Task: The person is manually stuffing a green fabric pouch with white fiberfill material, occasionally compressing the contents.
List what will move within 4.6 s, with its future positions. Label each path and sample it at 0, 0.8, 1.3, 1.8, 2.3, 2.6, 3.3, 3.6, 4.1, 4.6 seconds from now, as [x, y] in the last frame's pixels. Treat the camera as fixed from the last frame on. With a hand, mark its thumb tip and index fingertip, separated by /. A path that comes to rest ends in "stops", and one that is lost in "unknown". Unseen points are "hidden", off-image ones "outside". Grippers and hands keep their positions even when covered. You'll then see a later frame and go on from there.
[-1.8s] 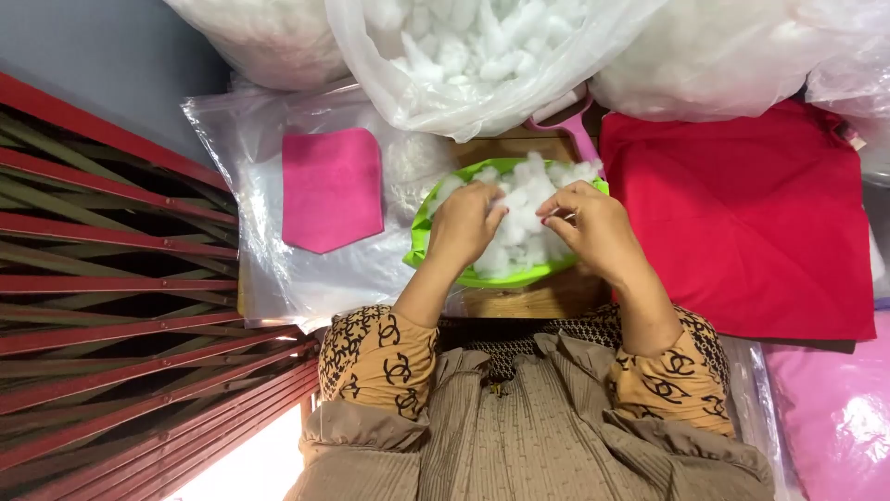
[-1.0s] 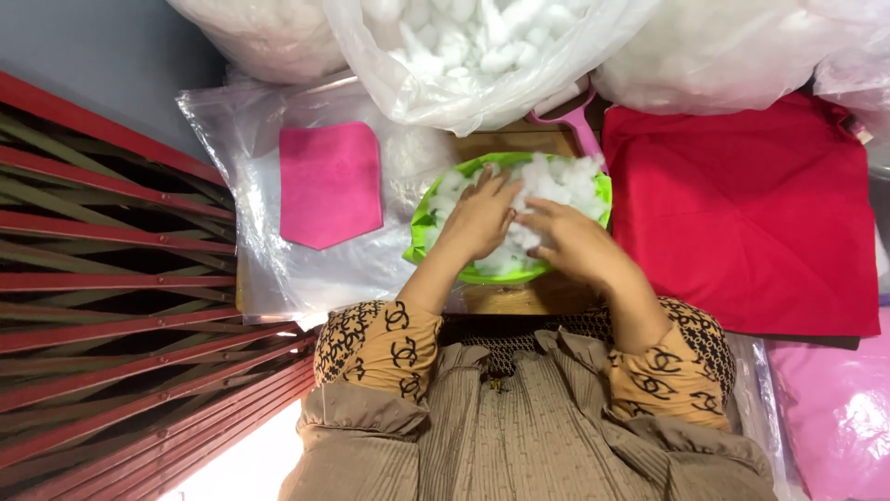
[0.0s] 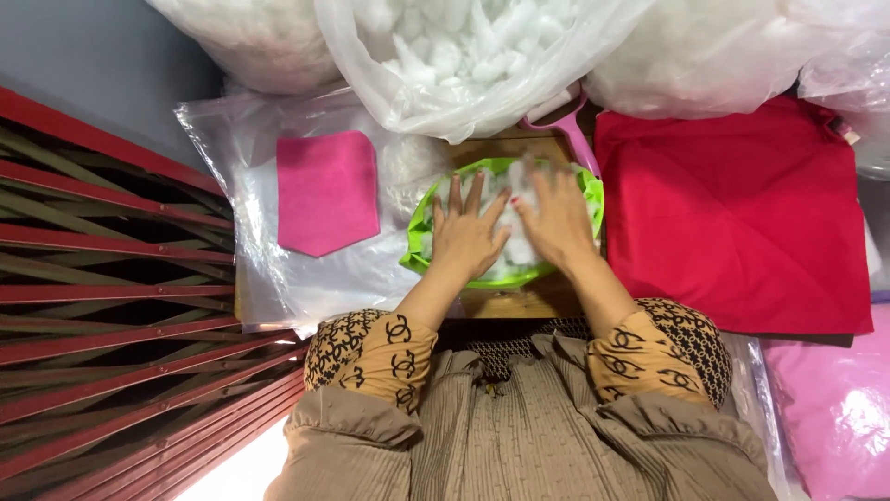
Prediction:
green fabric pouch: [505, 224] [505, 224] [505, 224] [505, 224] [508, 220] [505, 219] [521, 210] [518, 215] [500, 221] [500, 221]
left hand: [510, 230]/[507, 194] [518, 257]/[504, 180] [508, 252]/[503, 201] [505, 253]/[502, 196] [415, 213]/[405, 205] [430, 218]/[425, 222] [424, 209]/[432, 204] [419, 214]/[429, 204] [505, 217]/[487, 172] [514, 241]/[499, 190]
right hand: [515, 202]/[532, 178] [520, 261]/[508, 189] [503, 224]/[509, 184] [504, 225]/[502, 191] [609, 190]/[605, 173] [590, 194]/[597, 196] [623, 198]/[627, 184] [612, 208]/[617, 184] [535, 200]/[552, 158] [508, 222]/[502, 189]

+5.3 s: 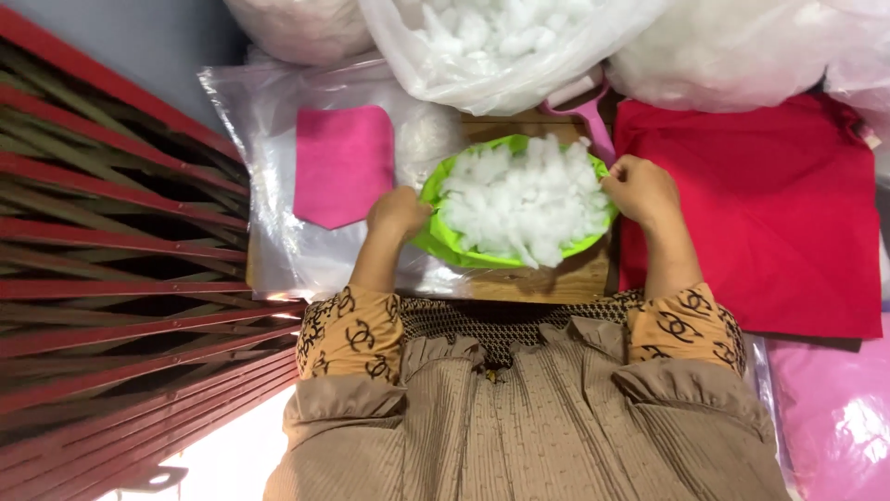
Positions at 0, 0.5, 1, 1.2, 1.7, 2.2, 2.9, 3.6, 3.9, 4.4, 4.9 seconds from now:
green fabric pouch: [517, 203] [533, 193] [535, 196] [532, 204] [535, 189] [534, 191] [531, 175] [527, 188] [532, 199] [532, 190] [527, 198]
left hand: [437, 208]/[416, 210] [451, 182]/[446, 185] [448, 194]/[431, 171] [440, 192]/[433, 184] [434, 168]/[447, 166] [460, 184]/[460, 164] [419, 185]/[419, 171] [456, 174]/[459, 174] [438, 179]/[447, 172] [444, 168]/[447, 161] [418, 203]/[418, 199]
right hand: [605, 181]/[611, 182] [610, 181]/[622, 149] [639, 183]/[644, 178] [638, 182]/[641, 174] [656, 136]/[645, 145] [622, 170]/[616, 141] [634, 164]/[645, 135] [596, 159]/[598, 137] [621, 172]/[625, 136] [628, 166]/[634, 155] [652, 163]/[646, 157]

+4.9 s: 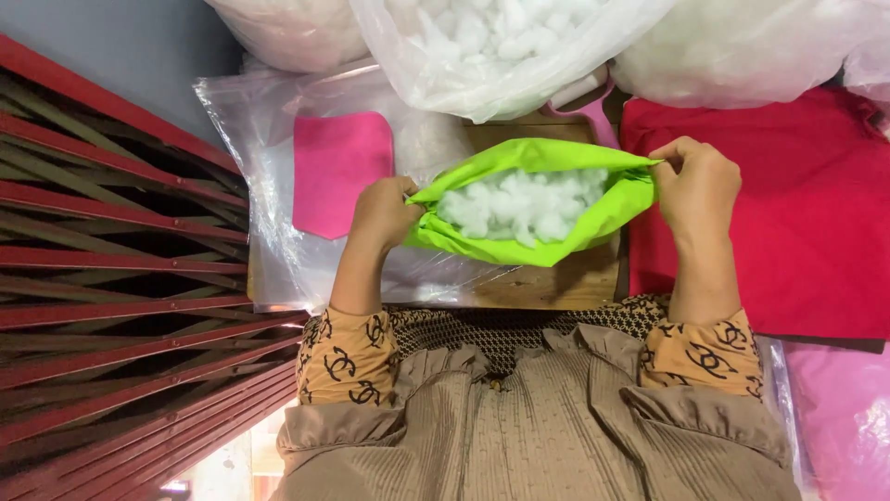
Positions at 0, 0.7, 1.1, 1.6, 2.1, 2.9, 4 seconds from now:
left hand: [419, 210]/[420, 206] [499, 200]/[502, 163] [516, 210]/[517, 174] [534, 198]/[530, 181] [519, 192]/[512, 155] [526, 188]/[524, 163] [492, 27]/outside
right hand: [661, 165]/[654, 159] [527, 192]/[536, 157] [519, 202]/[519, 168] [545, 185]/[548, 166] [535, 182]/[546, 146] [537, 178]/[539, 152] [525, 28]/outside

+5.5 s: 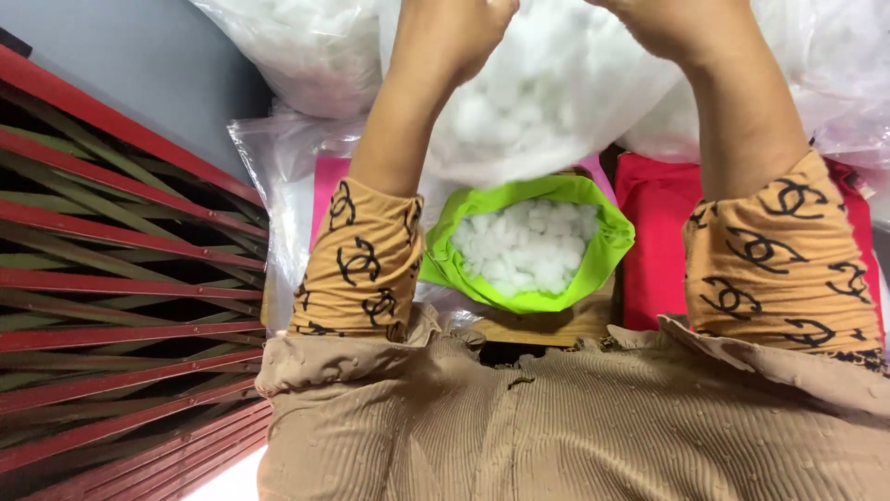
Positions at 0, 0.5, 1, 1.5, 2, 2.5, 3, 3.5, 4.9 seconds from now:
handful of white fiberfill: hidden hidden [582, 147] [563, 211] [575, 204] hidden hidden hidden hidden

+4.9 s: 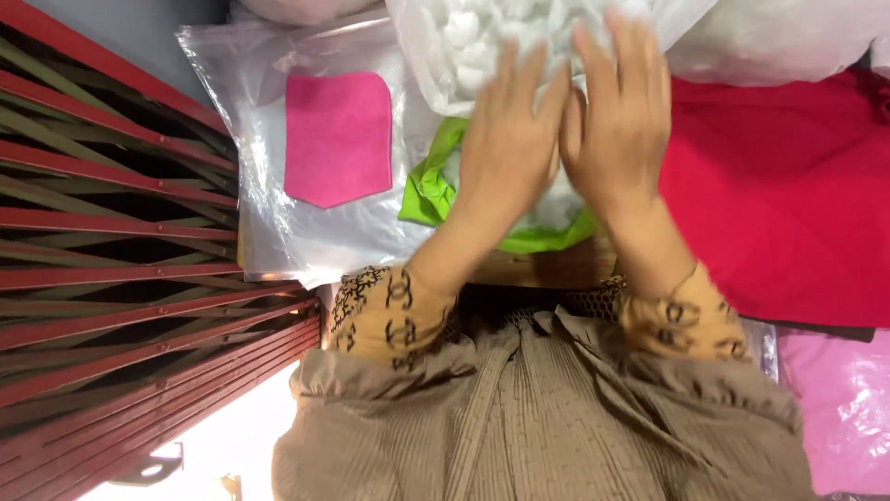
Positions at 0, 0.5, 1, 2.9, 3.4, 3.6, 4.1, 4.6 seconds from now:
left hand: [552, 109]/[562, 70] [539, 59]/[543, 20] [538, 52]/[544, 22] outside outside outside [547, 193]/[548, 164] [523, 181]/[519, 144]

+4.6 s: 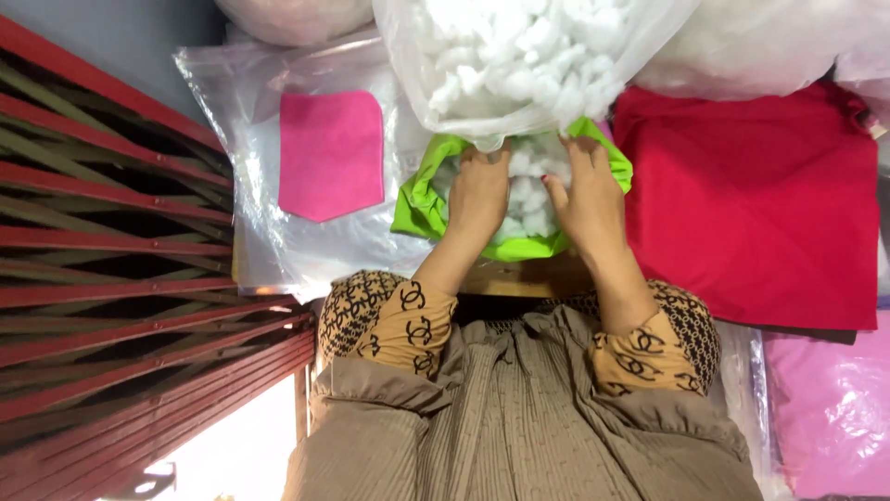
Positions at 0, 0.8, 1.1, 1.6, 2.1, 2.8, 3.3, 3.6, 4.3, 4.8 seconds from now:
left hand: [510, 178]/[505, 142] [513, 175]/[499, 164] [519, 181]/[500, 140] [522, 200]/[519, 154] [514, 179]/[507, 169] [524, 186]/[516, 155] [538, 216]/[538, 171] [505, 98]/[501, 44] [501, 64]/outside outside
right hand: [550, 177]/[564, 136] [536, 188]/[543, 140] [535, 193]/[528, 161] [536, 174]/[526, 154] [552, 170]/[538, 150] [533, 172]/[540, 132] [555, 166]/[554, 142] [537, 99]/[542, 46] outside outside

